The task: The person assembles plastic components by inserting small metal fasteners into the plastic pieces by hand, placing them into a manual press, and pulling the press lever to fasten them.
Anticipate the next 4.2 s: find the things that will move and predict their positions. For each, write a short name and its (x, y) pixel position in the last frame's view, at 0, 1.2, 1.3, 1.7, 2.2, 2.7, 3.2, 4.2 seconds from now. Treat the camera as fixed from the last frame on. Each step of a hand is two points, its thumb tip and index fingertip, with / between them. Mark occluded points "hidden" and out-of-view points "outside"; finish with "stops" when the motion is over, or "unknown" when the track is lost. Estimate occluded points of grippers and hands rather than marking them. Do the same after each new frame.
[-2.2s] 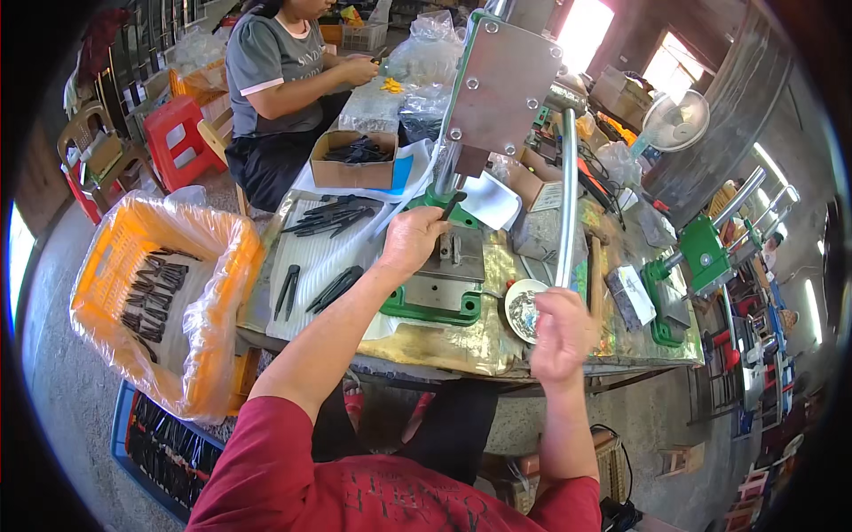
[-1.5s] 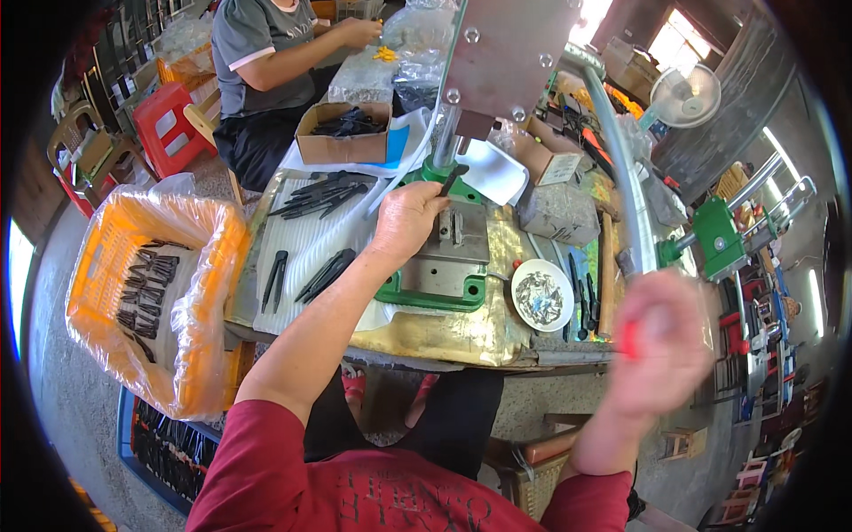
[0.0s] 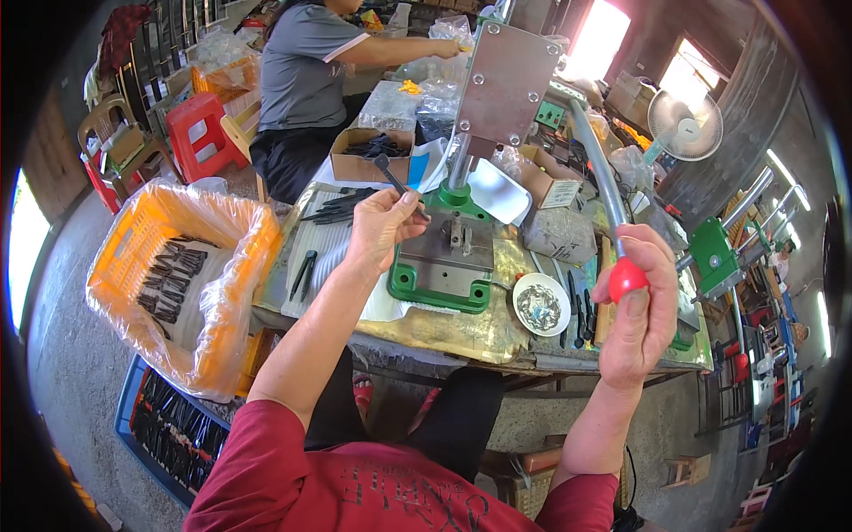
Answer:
black plastic compass-shaped piece: (401, 188) (357, 242) (358, 260) (356, 270) (360, 280) stops
black plastic compass-shaped piece: hidden hidden hidden hidden hidden hidden (435, 347) (419, 368)
left hand: (415, 192)/(416, 202) (360, 261)/(356, 249) (359, 277)/(357, 260) (369, 290)/(357, 286) (362, 222)/(358, 219) (339, 228)/(339, 224) (413, 360)/(411, 352) (421, 380)/(423, 372)
right hand: (631, 285)/(627, 243) (525, 346)/(522, 329) (523, 347)/(520, 331) (517, 350)/(517, 333) (509, 351)/(505, 338) (497, 355)/(494, 342) (466, 338)/(461, 339) (541, 299)/(544, 299)

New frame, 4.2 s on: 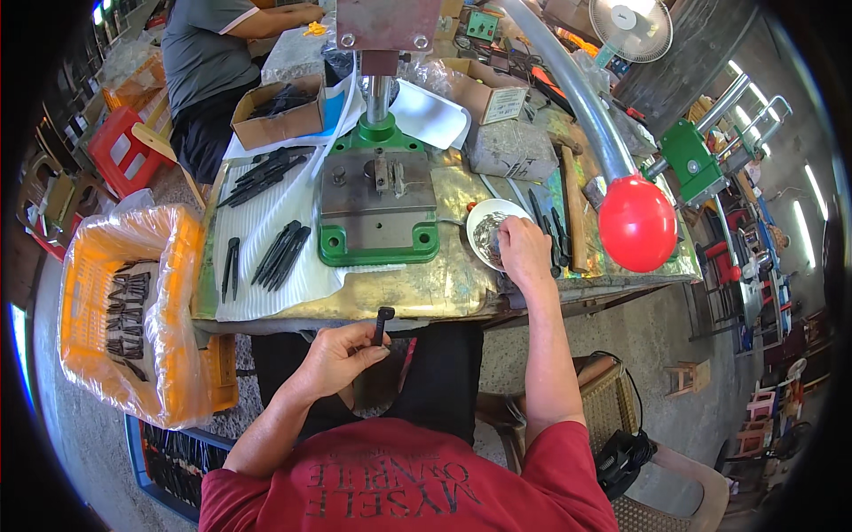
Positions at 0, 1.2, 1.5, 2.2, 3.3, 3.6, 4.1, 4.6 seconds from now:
black plastic compass-shaped piece: (378, 338) (350, 285) (342, 285) (344, 288) (331, 157) (353, 134) (364, 138) (375, 136)
left hand: (383, 352)/(384, 341) (362, 293)/(371, 286) (350, 291)/(358, 283) (357, 299)/(363, 292) (345, 173)/(346, 169) (365, 144)/(365, 143) (373, 145)/(371, 142) (377, 149)/(375, 144)
right hand: (502, 228)/(506, 227) (414, 307)/(424, 290) (397, 316)/(408, 295) (390, 315)/(406, 300) (420, 311)/(419, 301) (427, 314)/(425, 305) (428, 318)/(427, 307) (472, 297)/(470, 289)

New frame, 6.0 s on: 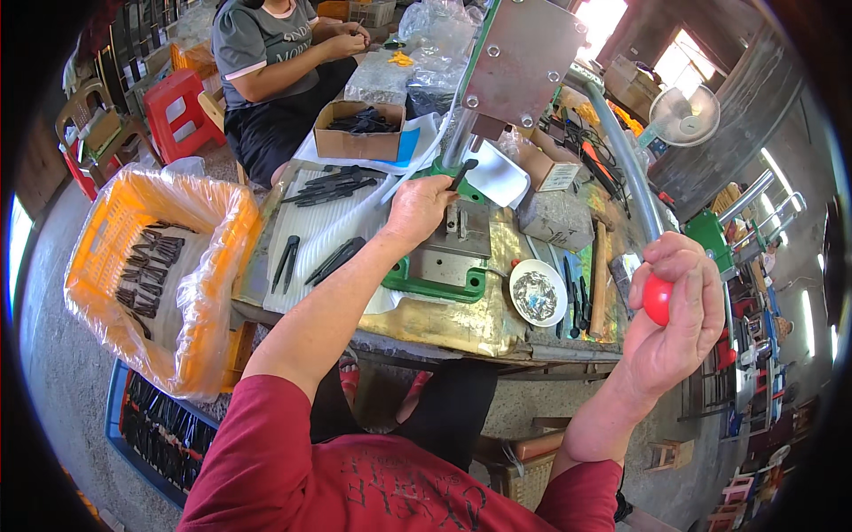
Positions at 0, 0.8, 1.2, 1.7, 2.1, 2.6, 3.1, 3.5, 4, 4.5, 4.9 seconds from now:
metal press lever with red ball knob: (627, 173) (578, 194) (613, 173) (627, 171) (576, 185) (608, 177) (621, 169) (625, 170) (630, 175) stops
black plastic compass-shaped piece: (457, 182) (457, 183) (456, 183) (456, 181) (458, 183) (455, 171) (397, 175) (366, 191) (343, 210) (350, 252) (351, 264)
left hand: (454, 194)/(451, 187) (453, 198)/(450, 191) (454, 195)/(451, 188) (452, 196)/(450, 189) (454, 196)/(450, 190) (451, 189)/(446, 185) (409, 181)/(412, 185) (381, 196)/(387, 198) (359, 215)/(364, 211) (350, 271)/(344, 259) (353, 273)/(340, 267)
right hand: (699, 269)/(669, 263) (530, 278)/(539, 286) (630, 272)/(620, 281) (680, 247)/(658, 271) (526, 275)/(537, 284) (611, 272)/(609, 278) (646, 279)/(641, 266) (683, 297)/(693, 245) (550, 328)/(551, 313) (506, 338)/(505, 327) (502, 339)/(500, 328)

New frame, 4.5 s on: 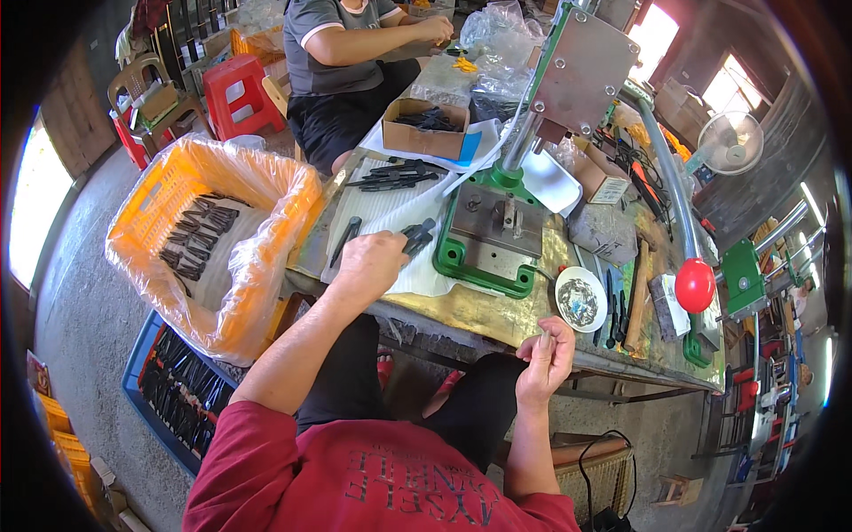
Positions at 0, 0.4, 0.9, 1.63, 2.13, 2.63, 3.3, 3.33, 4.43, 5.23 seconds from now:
black plastic compass-shaped piece: hidden hidden hidden hidden (455, 285) (466, 340) (448, 354) (448, 353) (445, 348) (447, 345)
left hand: (407, 256)/(401, 245) (408, 259)/(397, 252) (402, 185)/(397, 181) (405, 192)/(395, 187) (427, 296)/(420, 292) (463, 355)/(464, 345) (447, 363)/(449, 359) (447, 363)/(449, 359) (447, 358)/(448, 361) (450, 356)/(451, 360)
right hand: (548, 335)/(548, 324) (544, 335)/(543, 325) (533, 338)/(533, 329) (526, 343)/(526, 336) (512, 314)/(509, 302) (490, 335)/(491, 333) (581, 291)/(583, 288) (580, 291)/(582, 288) (594, 291)/(592, 286) (600, 290)/(599, 288)

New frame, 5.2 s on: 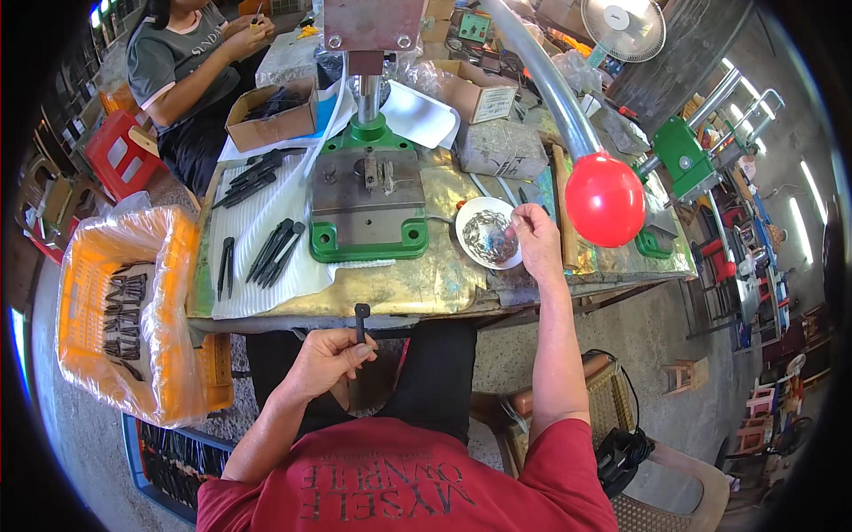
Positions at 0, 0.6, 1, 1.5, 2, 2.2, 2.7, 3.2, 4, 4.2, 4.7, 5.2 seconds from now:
right hand: (516, 215)/(514, 213) (486, 218)/(487, 216) (507, 221)/(507, 217) (505, 226)/(506, 223) (501, 232)/(499, 226) (506, 229)/(505, 226) (500, 228)/(499, 224) (507, 213)/(508, 216) (494, 229)/(494, 225) (491, 227)/(492, 225) (508, 217)/(506, 214) (516, 216)/(516, 213)

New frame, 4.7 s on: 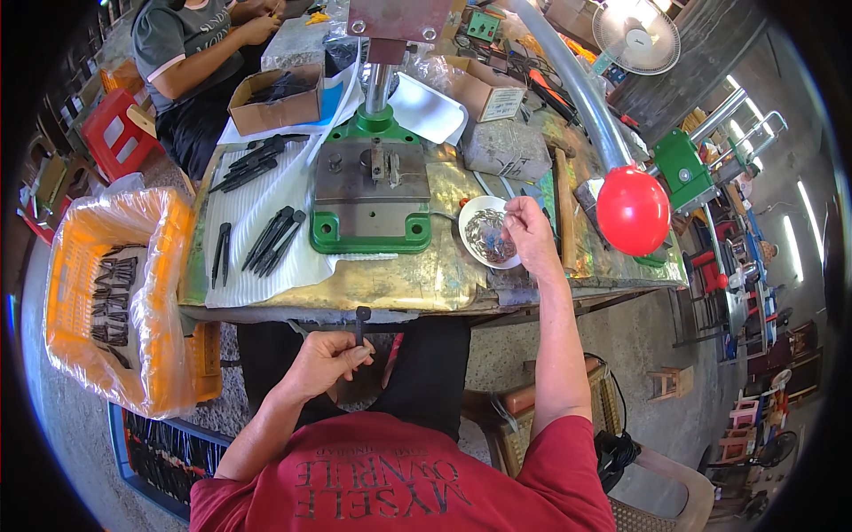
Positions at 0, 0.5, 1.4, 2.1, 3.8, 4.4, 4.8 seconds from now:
black plastic compass-shaped piece: (359, 338) (361, 338) (384, 303) (383, 287) (340, 292) (340, 294) (332, 261)
left hand: (367, 349)/(370, 354) (368, 347)/(369, 358) (393, 318)/(398, 320) (391, 303)/(394, 302) (348, 300)/(358, 292) (352, 300)/(358, 291) (342, 264)/(351, 260)
right hand: (510, 217)/(508, 214) (516, 216)/(516, 214) (490, 237)/(488, 241) (404, 305)/(405, 306) (391, 311)/(389, 320) (389, 303)/(388, 310) (393, 297)/(387, 303)

